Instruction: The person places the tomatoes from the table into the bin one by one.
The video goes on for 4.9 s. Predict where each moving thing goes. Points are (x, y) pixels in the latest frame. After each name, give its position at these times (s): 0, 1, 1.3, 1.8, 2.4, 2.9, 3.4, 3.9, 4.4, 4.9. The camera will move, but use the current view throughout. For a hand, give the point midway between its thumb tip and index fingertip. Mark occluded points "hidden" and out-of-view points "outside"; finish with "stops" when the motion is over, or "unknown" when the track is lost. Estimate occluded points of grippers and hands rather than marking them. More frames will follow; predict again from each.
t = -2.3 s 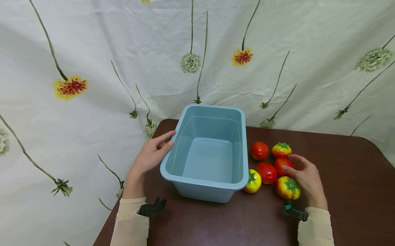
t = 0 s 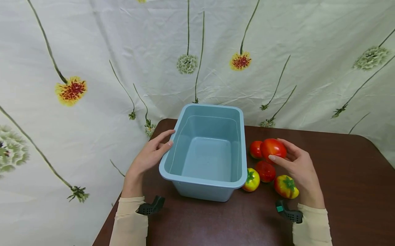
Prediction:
red and yellow tomato: (273, 150) (262, 153) (255, 154) (232, 166) (210, 179) stops
red and yellow tomato: (265, 172) (265, 172) (265, 172) (265, 172) (265, 172) (265, 172) (272, 172) (269, 168) (268, 166) (268, 158)
right hand: (265, 146) (252, 148) (244, 149) (237, 153) (250, 150) (259, 157) (261, 161) (259, 166) (259, 165) (261, 157)

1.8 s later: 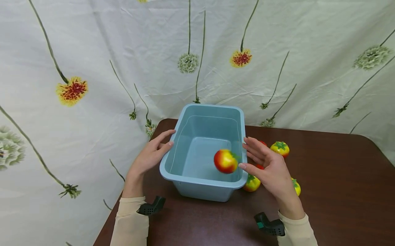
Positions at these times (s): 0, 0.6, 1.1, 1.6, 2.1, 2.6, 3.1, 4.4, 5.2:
red and yellow tomato: (226, 161) (204, 173) stops
red and yellow tomato: (260, 167) (260, 167) (260, 167) (269, 169) (266, 165) (266, 164) (266, 156) (260, 146) (245, 150)
right hand: (235, 151) (249, 148) (258, 156) (260, 160) (258, 164) (258, 163) (260, 155) (255, 146) (241, 150)

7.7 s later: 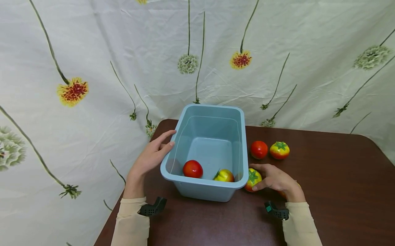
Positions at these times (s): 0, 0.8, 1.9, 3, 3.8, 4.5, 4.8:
red and yellow tomato: (254, 179) (256, 167) (259, 151) (220, 167) (200, 177) stops
right hand: (241, 176) (246, 164) (254, 148) (238, 148) (265, 158) (278, 174) (278, 179)

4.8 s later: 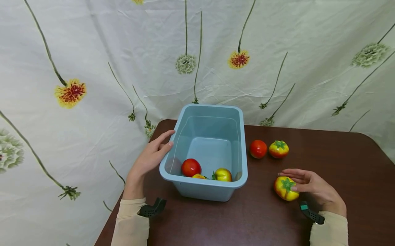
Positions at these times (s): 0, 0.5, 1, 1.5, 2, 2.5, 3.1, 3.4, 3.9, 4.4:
red and yellow tomato: (286, 188) (278, 185) (278, 184) (275, 186) (271, 168) (271, 158) (253, 133) (263, 141) (267, 162) (233, 156)
right hand: (277, 178) (270, 175) (270, 174) (263, 179) (262, 163) (262, 154) (256, 142) (252, 142) (245, 147) (253, 142)

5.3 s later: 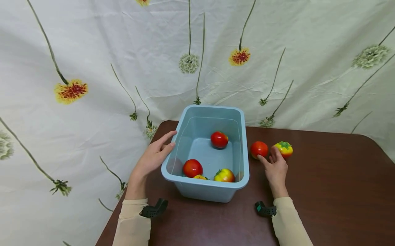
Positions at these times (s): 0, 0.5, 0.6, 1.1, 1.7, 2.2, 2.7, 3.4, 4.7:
red and yellow tomato: (259, 150) (258, 148) (257, 149) (259, 147) (261, 141) (263, 134) (261, 131) (248, 133) (221, 139)
right hand: (258, 149) (255, 147) (254, 148) (255, 147) (258, 141) (259, 132) (256, 130) (242, 133) (251, 133)

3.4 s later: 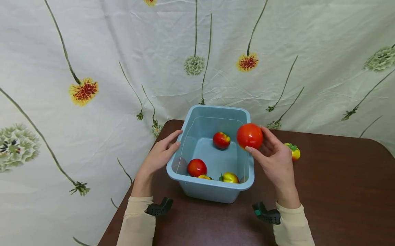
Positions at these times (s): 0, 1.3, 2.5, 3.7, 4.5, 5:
red and yellow tomato: (250, 137) (223, 142) stops
red and yellow tomato: (293, 152) (293, 152) (293, 152) (289, 151) (282, 141) (275, 133)
right hand: (246, 135) (255, 136) (293, 148) (285, 152) (279, 141) (272, 133)

